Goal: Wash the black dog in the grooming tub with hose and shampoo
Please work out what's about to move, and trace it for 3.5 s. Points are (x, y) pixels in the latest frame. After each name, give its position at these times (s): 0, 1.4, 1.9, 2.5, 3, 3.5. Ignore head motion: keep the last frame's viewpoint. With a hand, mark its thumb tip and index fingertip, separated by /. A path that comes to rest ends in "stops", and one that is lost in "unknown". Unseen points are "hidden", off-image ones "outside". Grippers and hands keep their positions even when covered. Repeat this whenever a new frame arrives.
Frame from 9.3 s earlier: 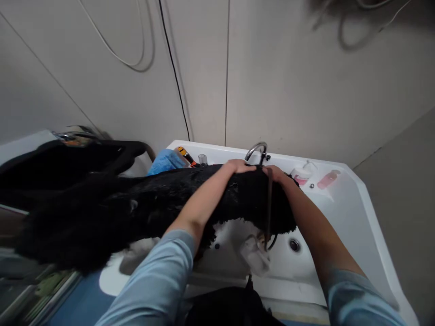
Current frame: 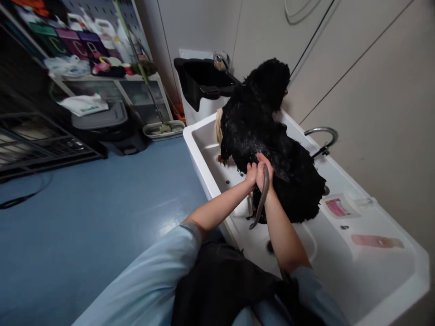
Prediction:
grey shower hose with spray head: (264, 190) (231, 168) (247, 191) (260, 163) (305, 180) (284, 183)
right hand: (265, 161)/(259, 154) (230, 155)/(233, 151) (250, 176)/(255, 176) (259, 129)/(259, 133) (305, 142)/(295, 140) (295, 141)/(296, 140)

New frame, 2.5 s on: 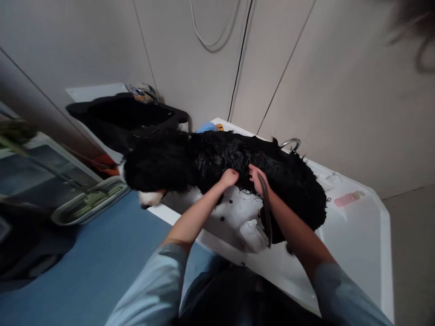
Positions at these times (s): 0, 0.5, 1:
grey shower hose with spray head: (266, 199) (312, 198) (294, 205)
left hand: (238, 177)/(240, 181) (273, 167)/(264, 154) (277, 199)/(281, 183)
right hand: (248, 168)/(244, 168) (294, 164)/(282, 164) (283, 164)/(280, 161)

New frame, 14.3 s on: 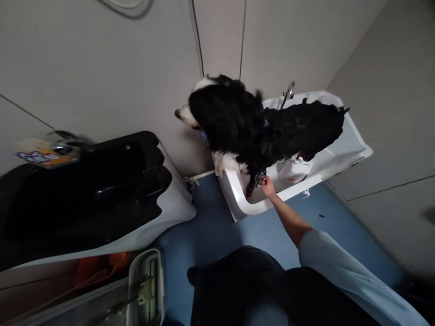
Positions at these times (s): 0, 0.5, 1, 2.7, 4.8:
grey shower hose with spray head: (262, 180) (259, 176) (274, 169) (303, 169) (303, 169)
right hand: (262, 181)/(259, 178) (262, 179)/(258, 178) (267, 174)/(263, 166) unknown

